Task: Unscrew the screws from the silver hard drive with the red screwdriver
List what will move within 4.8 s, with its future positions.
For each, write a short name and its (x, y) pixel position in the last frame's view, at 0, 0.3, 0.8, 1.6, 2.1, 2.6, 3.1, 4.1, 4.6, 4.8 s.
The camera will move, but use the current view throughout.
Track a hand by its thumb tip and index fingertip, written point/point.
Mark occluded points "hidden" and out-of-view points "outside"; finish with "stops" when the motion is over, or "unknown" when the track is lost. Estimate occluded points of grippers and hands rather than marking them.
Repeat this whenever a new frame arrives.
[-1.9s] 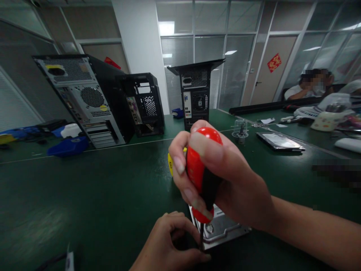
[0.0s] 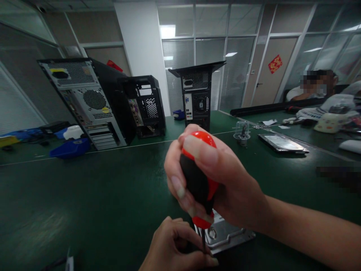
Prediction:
red and black screwdriver: hidden (202, 189) (203, 183) hidden (200, 185) (197, 188) hidden hidden (195, 188) (192, 185)
left hand: (217, 266)/(211, 257) outside/(208, 253) outside/(210, 256) outside/(205, 252) outside/(208, 256) (210, 270)/(206, 253) outside/(207, 256) outside/(208, 257) (211, 265)/(205, 252) (212, 268)/(205, 254)

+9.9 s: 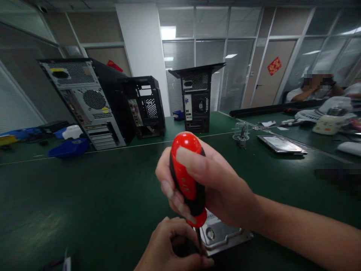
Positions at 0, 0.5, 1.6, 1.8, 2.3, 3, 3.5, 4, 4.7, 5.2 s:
left hand: (210, 266)/(204, 253) outside/(201, 253) outside/(200, 252) outside/(201, 254) outside/(204, 256) outside/(204, 254) outside/(205, 256) (212, 267)/(205, 255) (211, 268)/(204, 257) (210, 270)/(202, 254)

